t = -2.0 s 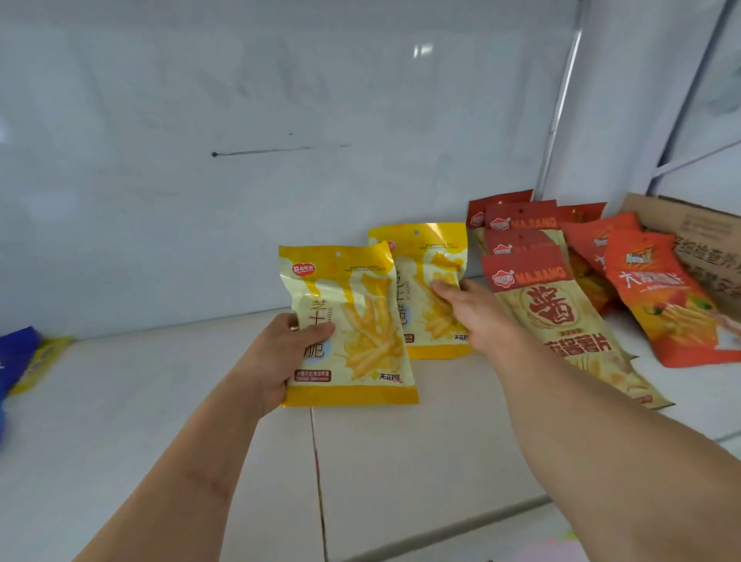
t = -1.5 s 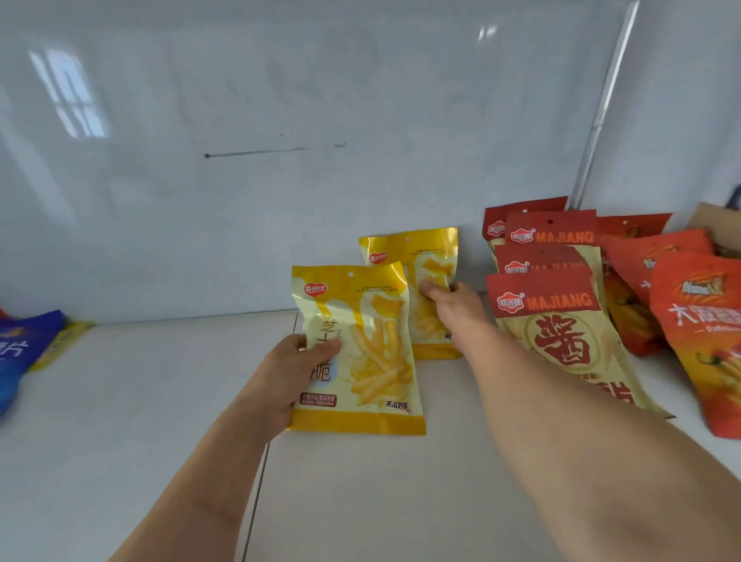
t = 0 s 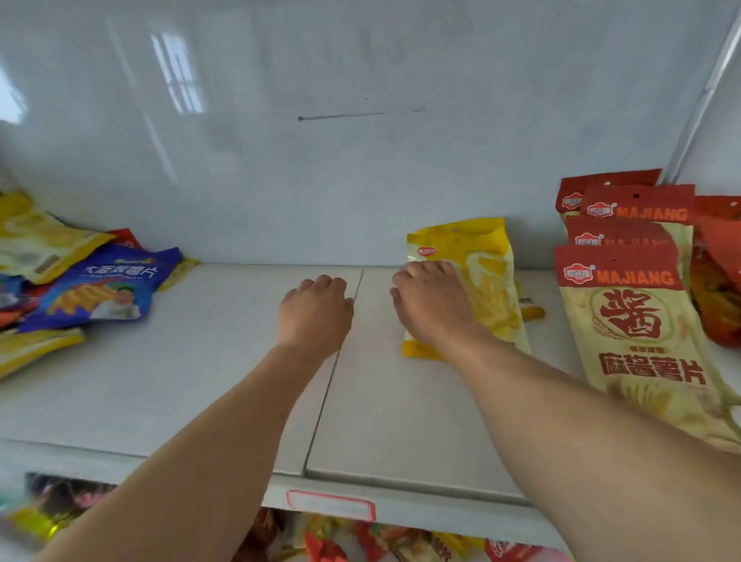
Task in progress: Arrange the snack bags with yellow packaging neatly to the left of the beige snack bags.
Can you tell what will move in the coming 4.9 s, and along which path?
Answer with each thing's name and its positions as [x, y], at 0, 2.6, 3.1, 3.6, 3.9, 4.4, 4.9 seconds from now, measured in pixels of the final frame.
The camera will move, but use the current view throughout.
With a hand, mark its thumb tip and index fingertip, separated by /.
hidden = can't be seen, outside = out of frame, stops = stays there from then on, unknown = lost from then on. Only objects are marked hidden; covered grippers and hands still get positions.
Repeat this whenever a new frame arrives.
yellow cheese crisp bag: [41, 241] outside outside outside outside [3, 289] [184, 281]
yellow cheese crisp bag: [32, 348] [32, 348] [49, 384] [35, 400] [26, 414] [63, 467] [225, 504]
left hand: [345, 294]/[337, 288] outside outside outside outside outside/[29, 280] [174, 264]/[185, 279]
right hand: [394, 287]/[399, 283] [23, 325]/[66, 316] [21, 346]/[107, 323] [4, 368]/[97, 342] [11, 378]/[74, 377] [49, 429]/[112, 426] [215, 460]/[274, 458]

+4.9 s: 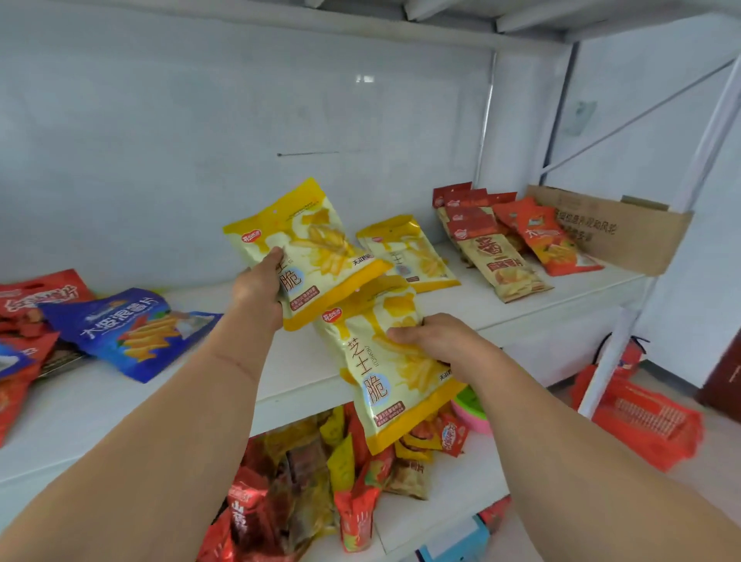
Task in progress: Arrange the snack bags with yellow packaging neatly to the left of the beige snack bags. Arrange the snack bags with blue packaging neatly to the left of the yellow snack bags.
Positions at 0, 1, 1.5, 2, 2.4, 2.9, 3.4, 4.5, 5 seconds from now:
yellow cheese crisp bag: [306, 253] [381, 233] [361, 228] [363, 241] [390, 272] [433, 282] [423, 274] [432, 271] [432, 271]
yellow cheese crisp bag: [387, 362] [460, 305] [447, 282] [425, 284] [445, 270] hidden hidden hidden hidden
left hand: [284, 247]/[284, 260] [368, 227]/[368, 240] [352, 223]/[351, 238] [353, 236]/[353, 247] [379, 262]/[380, 271] [423, 266]/[425, 279] [413, 259]/[404, 272] [246, 340]/[233, 346] [84, 364]/[72, 367]
right hand: [383, 332]/[395, 336] [457, 284]/[460, 291] [441, 261]/[447, 266] [423, 261]/[434, 263] [460, 246]/[456, 262] [480, 281]/[477, 287] [469, 277]/[466, 287] [308, 324]/[292, 322] [156, 331]/[162, 320]

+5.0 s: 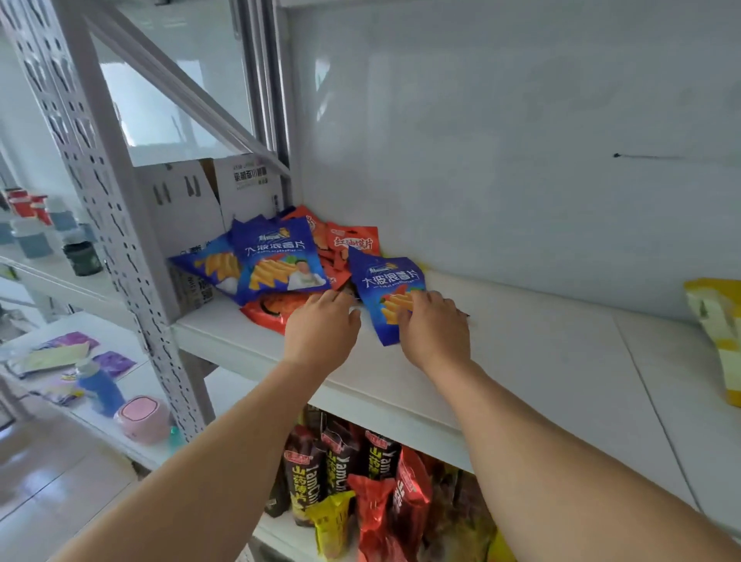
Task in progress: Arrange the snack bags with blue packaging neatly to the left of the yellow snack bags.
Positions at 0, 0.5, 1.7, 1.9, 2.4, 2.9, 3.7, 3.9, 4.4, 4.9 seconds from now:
blue wavy chip bag: [391, 295] [387, 300] [430, 304] [467, 293] [590, 300] [623, 310] [638, 268] stops
blue wavy chip bag: [279, 258] [283, 255] [330, 255] [366, 264] [481, 294] [538, 306] [601, 341] [604, 342] [593, 330] [605, 312]
left hand: [353, 309]/[346, 307] [288, 255]/[276, 248] [321, 259]/[310, 259] [355, 270]/[354, 260] [469, 284]/[462, 279] [538, 294]/[523, 290] [590, 317]/[576, 316] [596, 317]/[580, 314] [597, 310]/[572, 305] [485, 304]/[473, 301]
right hand: [406, 306]/[414, 298] [383, 290]/[411, 287] [414, 299]/[432, 304] [454, 298]/[465, 298] [588, 284]/[603, 296] [623, 300]/[640, 306] [650, 295]/[645, 322] [641, 311]/[659, 320] [634, 304]/[663, 309] [544, 291]/[539, 290]

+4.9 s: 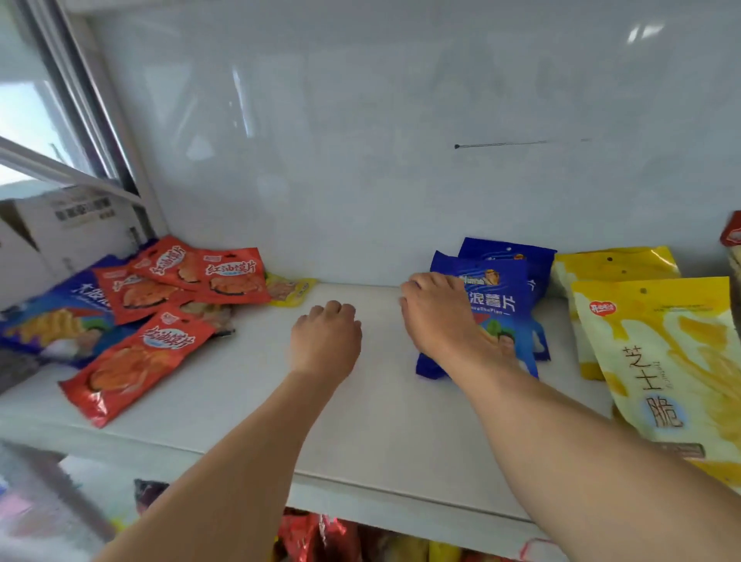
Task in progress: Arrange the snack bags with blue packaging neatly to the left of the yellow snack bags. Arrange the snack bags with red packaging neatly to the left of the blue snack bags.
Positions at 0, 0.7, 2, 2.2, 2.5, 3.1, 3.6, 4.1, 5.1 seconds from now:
red snack bag: [232, 276] [232, 276] [227, 276] [230, 274] [228, 270] [265, 292] [282, 291] [312, 301] [377, 285]
red snack bag: [171, 262] [171, 262] [170, 250] [174, 240] [172, 242] [200, 261] [202, 260] [223, 267] [292, 303]
left hand: [352, 318]/[344, 315] [75, 324]/[76, 326] [167, 254]/[166, 260] [168, 245]/[172, 250] [157, 230]/[167, 233] [180, 243]/[189, 247] [190, 242]/[211, 247] [240, 269]/[248, 266] [292, 288]/[293, 290]
right hand: [408, 295]/[407, 293] [145, 324]/[149, 319] [208, 283]/[250, 284] [201, 284]/[237, 275] [202, 278]/[235, 265] [246, 291]/[277, 285] [277, 279]/[288, 279] [308, 289]/[317, 288] [384, 277]/[395, 283]

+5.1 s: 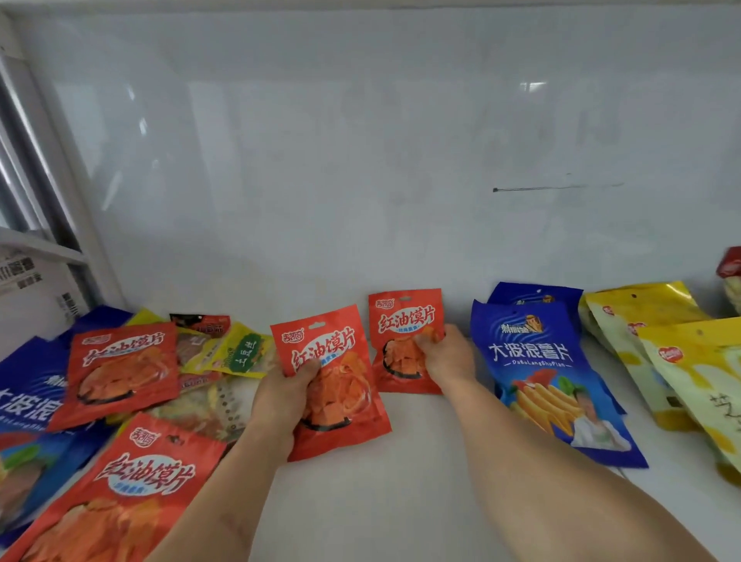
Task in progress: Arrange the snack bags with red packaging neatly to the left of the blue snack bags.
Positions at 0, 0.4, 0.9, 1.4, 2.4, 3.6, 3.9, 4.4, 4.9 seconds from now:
red snack bag: [406, 340] [412, 331] [414, 306] stops
red snack bag: [331, 380] [381, 381] [416, 371] [408, 374] [398, 341] stops
red snack bag: [118, 373] [118, 373] [118, 373] [118, 373] [141, 363] [282, 329] [370, 350] [419, 381] [405, 361]
red snack bag: [110, 504] [110, 504] [110, 504] [110, 504] [119, 531] [157, 525] [249, 507] [343, 498] [398, 465]
left hand: [318, 357]/[314, 357] [366, 357]/[360, 355] [418, 362]/[398, 339] [360, 364]/[331, 349] [157, 465]/[98, 430] [151, 460]/[169, 435] [221, 433]/[232, 430] [303, 431]/[305, 432] [361, 414]/[354, 406]
right hand: [417, 331]/[427, 336] [438, 318]/[440, 334] [433, 322]/[432, 328] [412, 324]/[420, 313] [121, 361]/[154, 357] [265, 342]/[271, 341] [365, 357]/[372, 363] [432, 387]/[448, 393] [458, 374]/[450, 386]

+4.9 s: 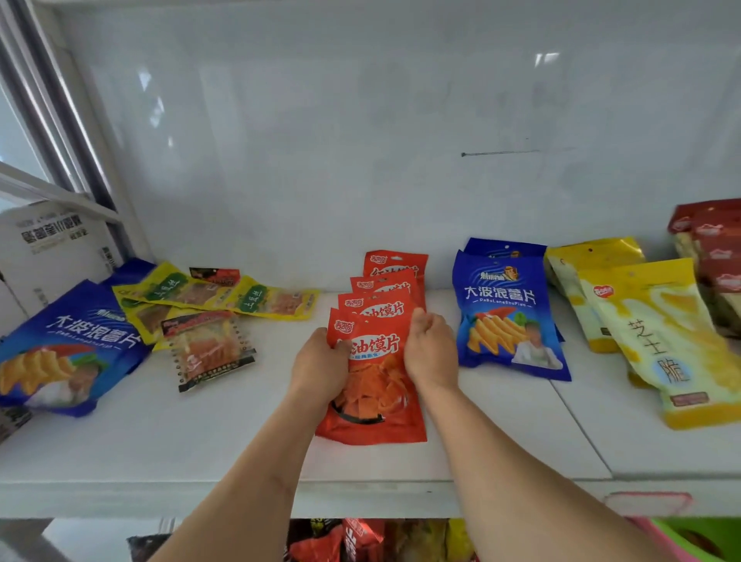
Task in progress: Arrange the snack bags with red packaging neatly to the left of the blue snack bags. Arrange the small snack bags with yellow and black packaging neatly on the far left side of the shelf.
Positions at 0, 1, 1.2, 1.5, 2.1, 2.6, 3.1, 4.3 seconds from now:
red snack bag: [373, 375] [377, 368] [390, 362] stops
small yellow-green snack packet: [272, 300] [272, 300] [272, 300] [272, 300] [272, 300] [269, 301] [257, 316] [264, 339]
small yellow-green snack packet: [185, 289] [185, 289] [185, 289] [185, 289] [185, 289] [191, 291] [193, 295] [212, 295]
left hand: [343, 335]/[340, 333] [330, 325]/[314, 314] [286, 325]/[277, 314] [206, 321]/[207, 316] [101, 316]/[96, 316] [184, 277]/[168, 278] [198, 288]/[188, 296] [188, 299]/[181, 303]
right hand: [422, 304]/[419, 319] [384, 307]/[398, 297] [336, 312]/[347, 302] [266, 314]/[280, 304] [183, 294]/[196, 295] [262, 286]/[279, 288] [259, 309]/[281, 304] [263, 329]/[281, 332]

